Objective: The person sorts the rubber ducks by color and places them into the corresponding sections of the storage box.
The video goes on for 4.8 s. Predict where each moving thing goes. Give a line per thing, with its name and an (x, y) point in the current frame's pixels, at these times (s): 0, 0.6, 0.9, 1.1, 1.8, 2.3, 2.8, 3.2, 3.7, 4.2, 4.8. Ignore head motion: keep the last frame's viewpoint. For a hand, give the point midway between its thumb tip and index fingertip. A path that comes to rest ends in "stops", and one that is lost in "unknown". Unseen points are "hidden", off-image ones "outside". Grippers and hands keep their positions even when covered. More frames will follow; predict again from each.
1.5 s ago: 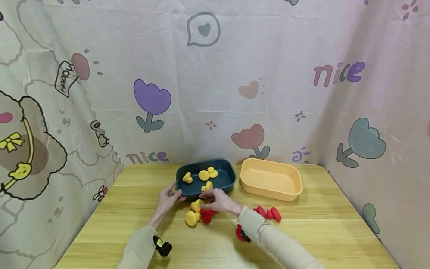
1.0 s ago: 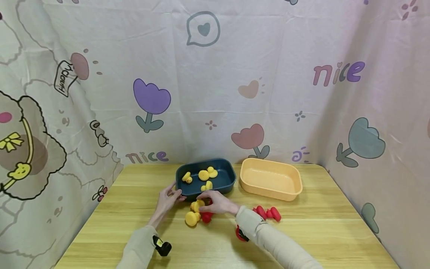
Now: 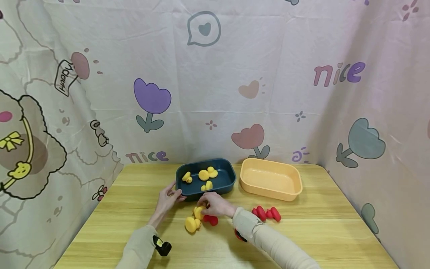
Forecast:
yellow rubber duck: (199, 212) (199, 213) (199, 212) (199, 209) (199, 201) (203, 190) (212, 181) (220, 176) (212, 184) stops
right hand: (194, 212) (195, 212) (194, 210) (193, 208) (194, 199) (199, 188) (209, 179) (216, 175) (220, 172) (218, 175) (210, 184)

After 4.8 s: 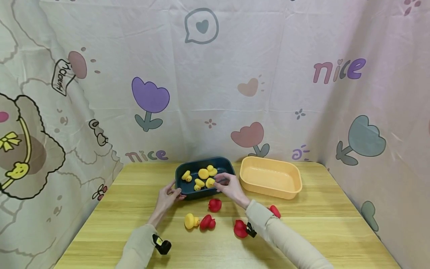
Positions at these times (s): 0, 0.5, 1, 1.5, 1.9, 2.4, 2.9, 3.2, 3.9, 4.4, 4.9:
yellow rubber duck: (191, 221) (191, 221) (191, 221) (191, 221) (191, 221) (191, 221) (191, 221) (190, 220) (191, 217) (192, 210) (194, 203)
right hand: (209, 183) (198, 201) (191, 211) (188, 217) (187, 221) (186, 223) (185, 224) (185, 223) (185, 219) (187, 213) (188, 205)

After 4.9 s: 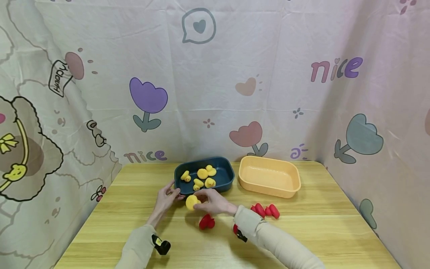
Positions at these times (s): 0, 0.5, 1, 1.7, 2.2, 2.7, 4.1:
yellow rubber duck: (193, 203) (196, 191) (204, 178) (220, 170) (223, 168) (213, 184) (213, 184)
right hand: (187, 205) (192, 192) (200, 179) (215, 170) (217, 169) (222, 168) (276, 170)

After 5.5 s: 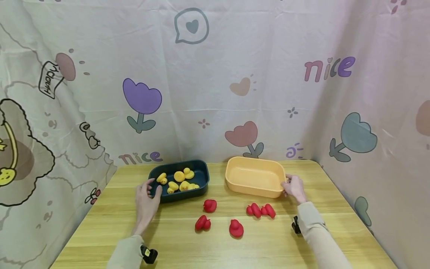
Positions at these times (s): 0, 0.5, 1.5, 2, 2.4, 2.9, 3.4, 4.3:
red rubber duck: (202, 223) (202, 223) (203, 223) (202, 222) (203, 221) (203, 211) (202, 200) (211, 181)
light orange plastic tray: (256, 177) (248, 179) stops
left hand: (151, 185) (184, 199) (200, 226) (200, 225) (201, 223) (201, 214) (200, 204) (211, 184)
right hand: (281, 181) (272, 179) (272, 179) (272, 180) (271, 182) (271, 181) (271, 183) (272, 185)

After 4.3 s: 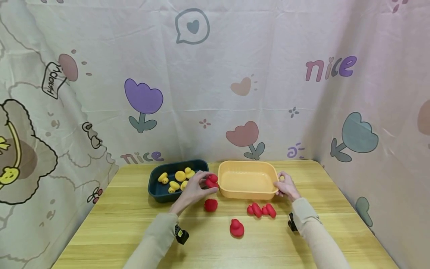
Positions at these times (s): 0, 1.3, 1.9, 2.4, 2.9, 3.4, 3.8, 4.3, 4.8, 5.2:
red rubber duck: (212, 181) (229, 169) (230, 173) stops
left hand: (212, 183) (228, 170) (221, 173) (214, 188) (209, 200) (208, 203) stops

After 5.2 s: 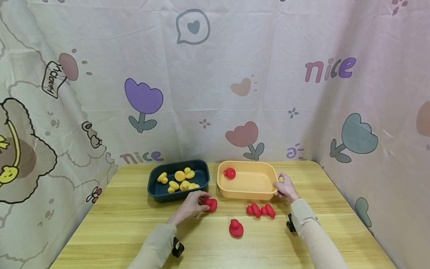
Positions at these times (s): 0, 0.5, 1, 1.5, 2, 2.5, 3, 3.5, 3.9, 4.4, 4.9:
red rubber duck: (210, 205) (212, 200) (213, 194) (216, 188) (221, 184) (226, 181) (229, 180) (229, 187) stops
left hand: (206, 204) (208, 202) (209, 196) (212, 189) (217, 184) (222, 182) (226, 181) (225, 179) (224, 182) (225, 193) (228, 207)

